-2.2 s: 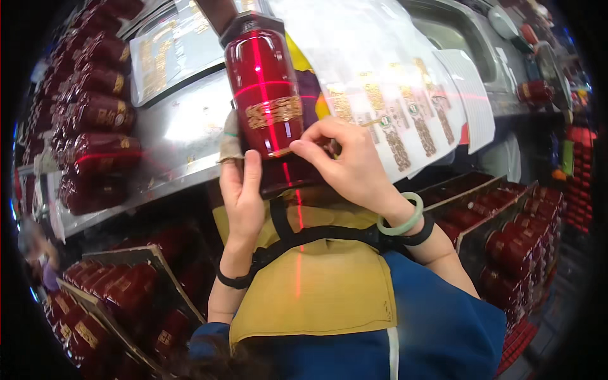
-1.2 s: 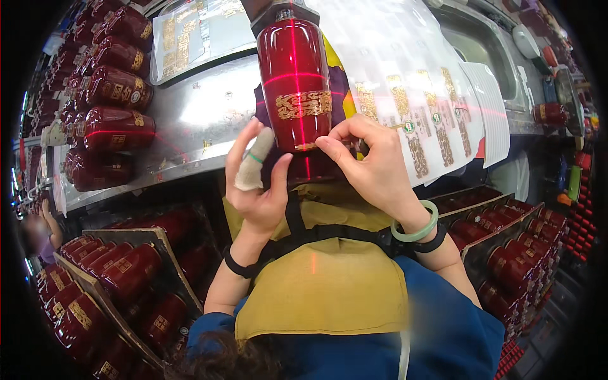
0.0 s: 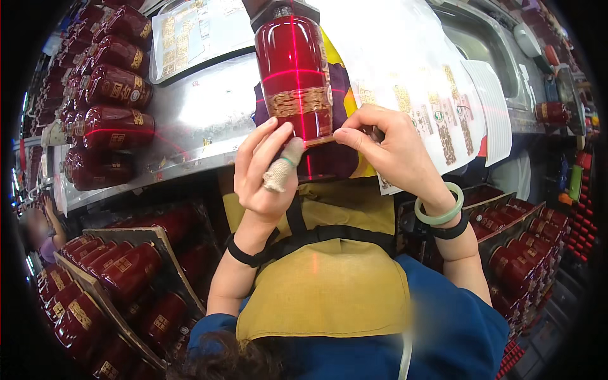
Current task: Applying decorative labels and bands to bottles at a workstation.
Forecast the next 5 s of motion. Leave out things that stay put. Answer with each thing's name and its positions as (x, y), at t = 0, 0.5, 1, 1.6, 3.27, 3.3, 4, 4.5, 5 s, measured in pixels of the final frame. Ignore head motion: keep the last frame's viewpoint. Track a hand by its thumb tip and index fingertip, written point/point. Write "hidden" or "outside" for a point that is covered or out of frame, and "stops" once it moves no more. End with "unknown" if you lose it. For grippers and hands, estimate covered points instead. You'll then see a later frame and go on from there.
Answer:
left hand: (295, 138)/(290, 129) (303, 141)/(305, 135) (290, 142)/(282, 132) (284, 144)/(278, 134) (295, 139)/(279, 122) (296, 140)/(278, 120) (296, 142)/(283, 128) (288, 143)/(279, 132) (287, 141)/(280, 129)
right hand: (341, 135)/(347, 135) (344, 136)/(352, 136) (346, 137)/(353, 136) (343, 138)/(352, 136) (344, 137)/(351, 135) (344, 138)/(351, 135) (344, 137)/(353, 136) (334, 137)/(343, 134) (329, 140)/(341, 137)

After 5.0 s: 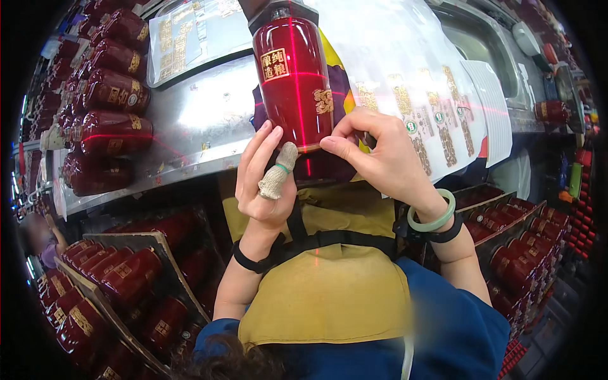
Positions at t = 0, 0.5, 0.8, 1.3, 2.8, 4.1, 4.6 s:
red bottle with gold decals: (294, 81) (294, 81) (294, 82) (294, 82) (291, 80) (294, 77) (384, 210)
thin gold band strip: (309, 148) (321, 145) (301, 150) (298, 150) (299, 147) (302, 140) (351, 272)
dark scraper card: (365, 141) (376, 133) (354, 140) (350, 159) (339, 163) (364, 141) (471, 164)
left hand: (287, 145)/(279, 133) (298, 143)/(294, 132) (286, 147)/(280, 132) (303, 155)/(296, 136) (286, 139)/(271, 103) (264, 62)/(252, 50) (372, 212)/(377, 136)
right hand: (329, 143)/(341, 140) (341, 130)/(351, 130) (315, 140)/(333, 132) (341, 134)/(333, 133) (339, 136)/(340, 133) (365, 120)/(358, 112) (447, 168)/(456, 157)

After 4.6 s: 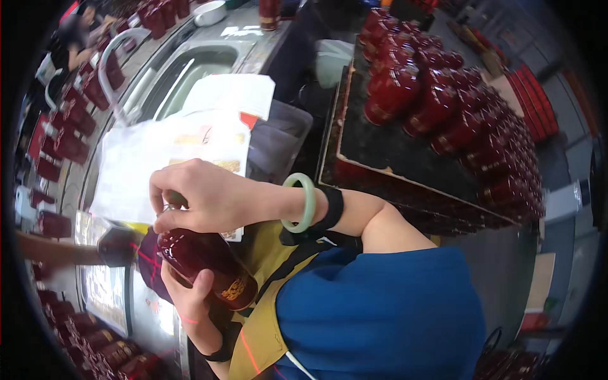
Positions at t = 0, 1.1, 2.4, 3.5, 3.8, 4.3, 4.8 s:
red bottle with gold decals: (204, 264) (478, 179) hidden hidden hidden hidden hidden
red bottle with gold decals: hidden hidden hidden hidden hidden (112, 309) (162, 272)
dark scraper card: (176, 199) hidden hidden (242, 149) hidden hidden hidden
left hand: (205, 271)/(180, 236) (265, 219)/(254, 188) unknown
right hand: (163, 229)/(168, 212) (498, 163)/(501, 168) unknown

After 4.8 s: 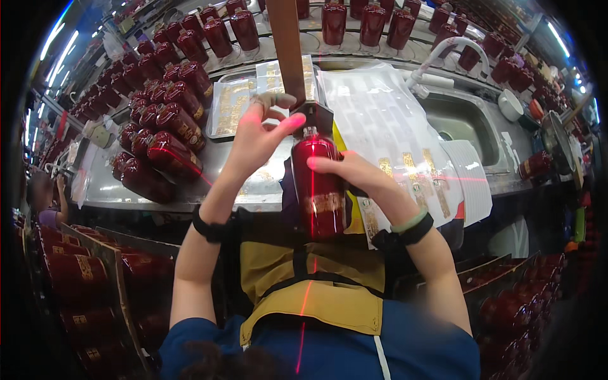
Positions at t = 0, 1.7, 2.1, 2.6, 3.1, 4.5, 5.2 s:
red bottle with gold decals: (318, 183) (315, 158) (314, 158) (315, 158) (316, 158) (315, 158) (310, 127)
thin gold band strip: hidden hidden hidden hidden hidden (439, 125) (371, 112)
translucent white cover sheet: (469, 179) (470, 176) (470, 175) (502, 155) (522, 230) hidden hidden
left hand: (300, 120)/(289, 103) (308, 198)/(296, 154) (309, 198)/(297, 154) (310, 196)/(297, 153) (310, 196)/(298, 154) (317, 212)/(300, 158) (356, 145)/(372, 118)
right hand: (309, 160)/(307, 165) (466, 231)/(470, 220) (468, 225)/(472, 222) (539, 172)/(540, 172) (542, 208)/(543, 208) (433, 117)/(440, 121) (389, 130)/(370, 115)

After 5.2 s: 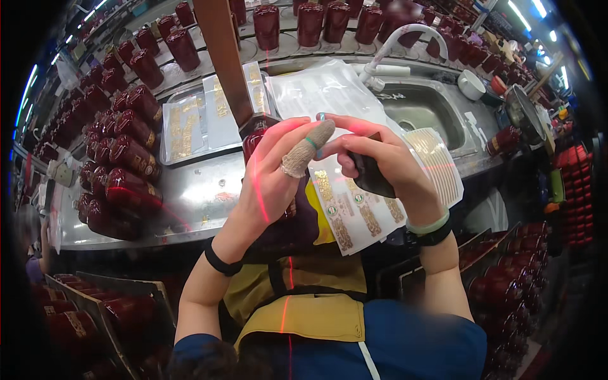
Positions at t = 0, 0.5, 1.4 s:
red bottle with gold decals: (258, 147) (258, 147) (266, 175)
thin gold band strip: (322, 120) (304, 171) (359, 178)
dark scraper card: (371, 174) (340, 174) (394, 182)
left hand: (310, 157)/(324, 128) (292, 174)/(282, 143) (274, 214)/(239, 175)
right hand: (344, 137)/(323, 121) (307, 182)/(302, 168) (368, 174)/(367, 175)

